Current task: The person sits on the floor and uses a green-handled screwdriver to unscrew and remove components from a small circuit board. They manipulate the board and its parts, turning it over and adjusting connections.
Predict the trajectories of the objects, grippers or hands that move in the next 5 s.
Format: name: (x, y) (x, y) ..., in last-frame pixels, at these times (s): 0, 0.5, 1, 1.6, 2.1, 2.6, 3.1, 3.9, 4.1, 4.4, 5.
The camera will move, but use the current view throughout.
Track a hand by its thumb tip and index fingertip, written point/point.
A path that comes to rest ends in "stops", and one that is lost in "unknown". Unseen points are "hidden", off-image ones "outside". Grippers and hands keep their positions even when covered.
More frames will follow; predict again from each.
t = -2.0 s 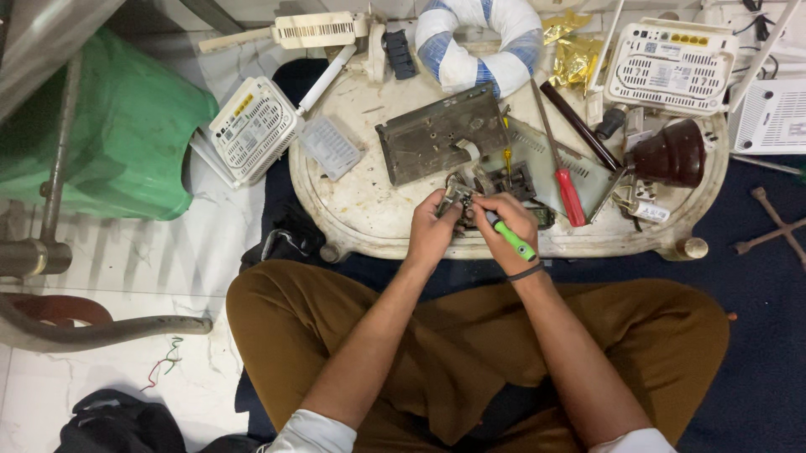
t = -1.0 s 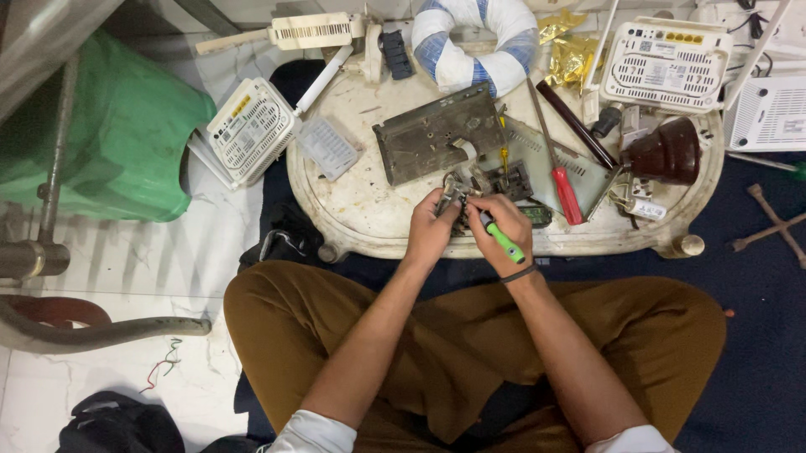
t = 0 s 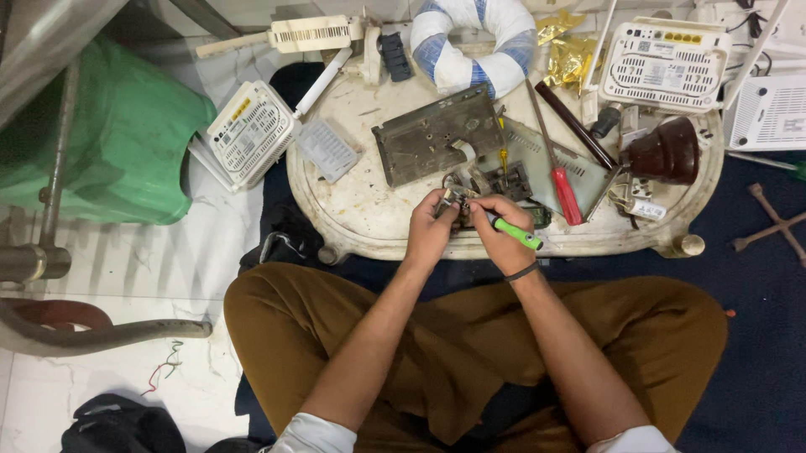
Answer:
left hand: (457, 204)/(461, 195) (455, 203)/(458, 194) (456, 206)/(457, 192) (451, 201)/(453, 191) (451, 203)/(452, 190) (429, 199)/(442, 179) (447, 198)/(433, 174) (475, 217)/(454, 172) stops
right hand: (474, 206)/(474, 202) (482, 200)/(481, 194) (471, 206)/(472, 196) (473, 206)/(473, 201) (472, 209)/(472, 198) (472, 216)/(470, 195) (480, 212)/(476, 193) (486, 201)/(482, 197) stops

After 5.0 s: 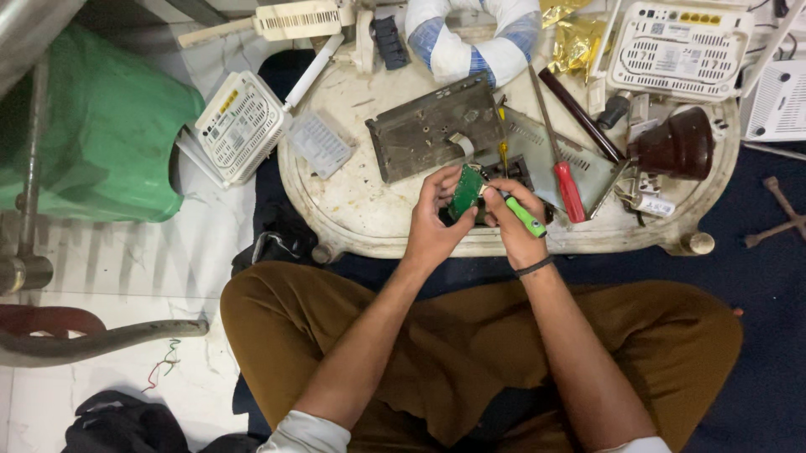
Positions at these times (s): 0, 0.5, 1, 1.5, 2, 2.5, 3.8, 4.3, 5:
green-handled screwdriver: (518, 209) (524, 213) (516, 210) (511, 212) (517, 212) (517, 206) (512, 217) (510, 218) (497, 187)
small circuit board with connectors: (466, 193) (456, 201) (464, 223) (466, 227) (471, 224) (469, 220) (425, 213) (405, 219) (421, 215)
long black panel with green board and ribbon cable: (489, 216) (489, 216) (489, 216) (489, 216) (489, 216) (489, 216) (489, 216) (458, 238) (456, 235)
small dark card-slot board: (509, 171) (509, 171) (509, 171) (509, 171) (509, 171) (509, 171) (498, 185) (493, 187) (480, 180)
left hand: (476, 211)/(454, 168) (432, 192)/(448, 181) (451, 200)/(466, 200) (458, 202)/(468, 199) (460, 206)/(471, 199) (463, 204)/(472, 197) (405, 195)/(409, 181) (395, 195)/(399, 181) (420, 188)/(409, 172)
right hand: (489, 193)/(487, 189) (500, 186)/(504, 178) (483, 196)/(479, 191) (477, 200)/(472, 198) (483, 198)/(476, 198) (488, 189)/(480, 183) (486, 209)/(499, 189) (489, 214)/(505, 191) (478, 186)/(490, 163)

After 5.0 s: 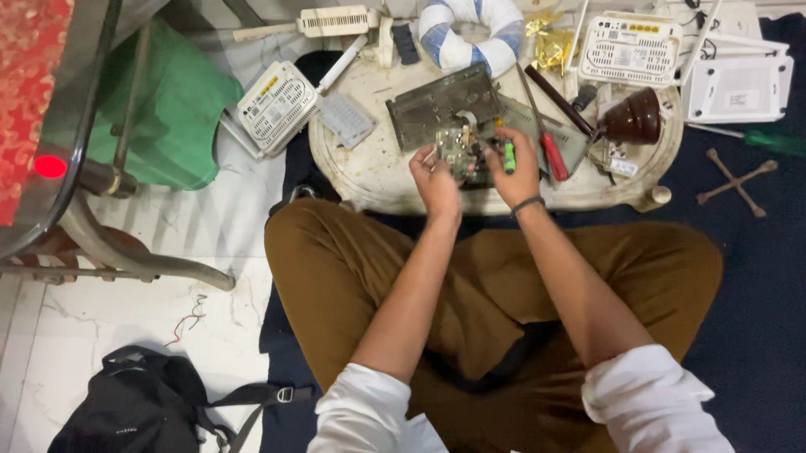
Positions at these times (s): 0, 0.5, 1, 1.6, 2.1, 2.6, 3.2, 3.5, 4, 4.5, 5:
green-handled screwdriver: (508, 152) (500, 159) (527, 155) (543, 147) (549, 147) (543, 145) (510, 179) (535, 153) (514, 163) stops
small circuit board with connectors: (455, 151) (454, 118) (455, 100) (454, 144) (457, 160) (467, 131) stops
long black panel with green board and ribbon cable: (479, 177) (479, 181) (489, 179) (493, 172) (488, 160) (484, 168) (465, 168) (462, 167) (456, 160) stops
small dark card-slot board: (494, 145) (491, 141) (490, 135) (517, 110) (525, 111) (521, 100) (506, 117) stops
left hand: (441, 158)/(432, 146) (438, 154)/(437, 142) (447, 151)/(440, 141) (441, 181)/(453, 178) (440, 193)/(445, 184) (478, 169)/(477, 151) (479, 174)/(456, 129) (451, 147)/(458, 134) (446, 144)/(450, 121) (448, 145)/(453, 123) (449, 140)/(456, 116)
right hand: (491, 153)/(501, 132) (479, 161)/(491, 138) (497, 156)/(507, 131) (514, 144)/(529, 119) (520, 138)/(536, 113) (515, 141)/(527, 115) (473, 178)/(486, 161) (513, 139)/(505, 125) (489, 152)/(492, 149) (484, 154)/(487, 151) (484, 156)/(486, 153)

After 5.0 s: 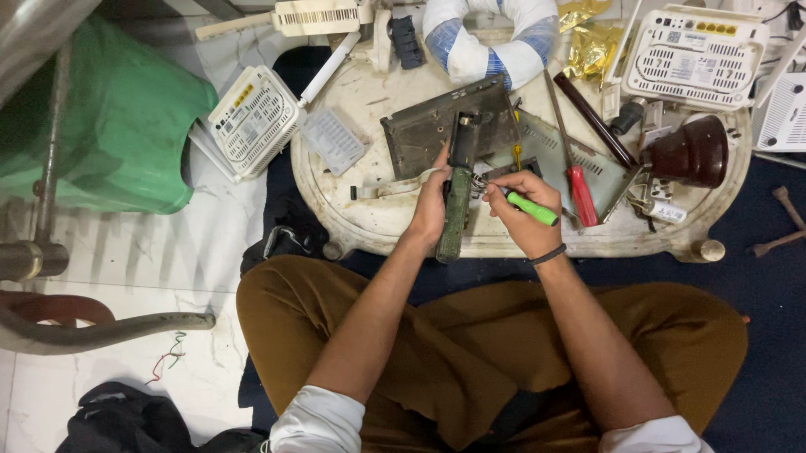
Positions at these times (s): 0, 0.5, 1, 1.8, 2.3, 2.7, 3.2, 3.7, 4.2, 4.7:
green-handled screwdriver: (521, 203) (519, 198) (519, 174) (507, 194) (506, 201) (494, 197) (501, 199) (499, 205) (499, 196) (498, 196)
long black panel with green board and ribbon cable: (457, 187) (457, 188) (458, 191) (440, 182) (452, 188) (450, 190) (446, 183) (446, 182) (444, 178) (439, 181)
left hand: (447, 167)/(457, 134) (456, 170)/(462, 138) (459, 176)/(468, 146) (434, 169)/(439, 133) (450, 174)/(463, 146) (446, 178)/(460, 150) (442, 170)/(453, 133) (442, 172)/(454, 132) (439, 170)/(452, 145) (432, 165)/(440, 130)
right hand: (489, 189)/(491, 184) (489, 192)/(490, 185) (521, 175)/(498, 170) (494, 192)/(497, 183) (494, 198)/(500, 201) (488, 204)/(496, 201) (489, 203)/(493, 185) (496, 201)/(491, 222) (492, 201)/(494, 184) (491, 196)/(494, 186)

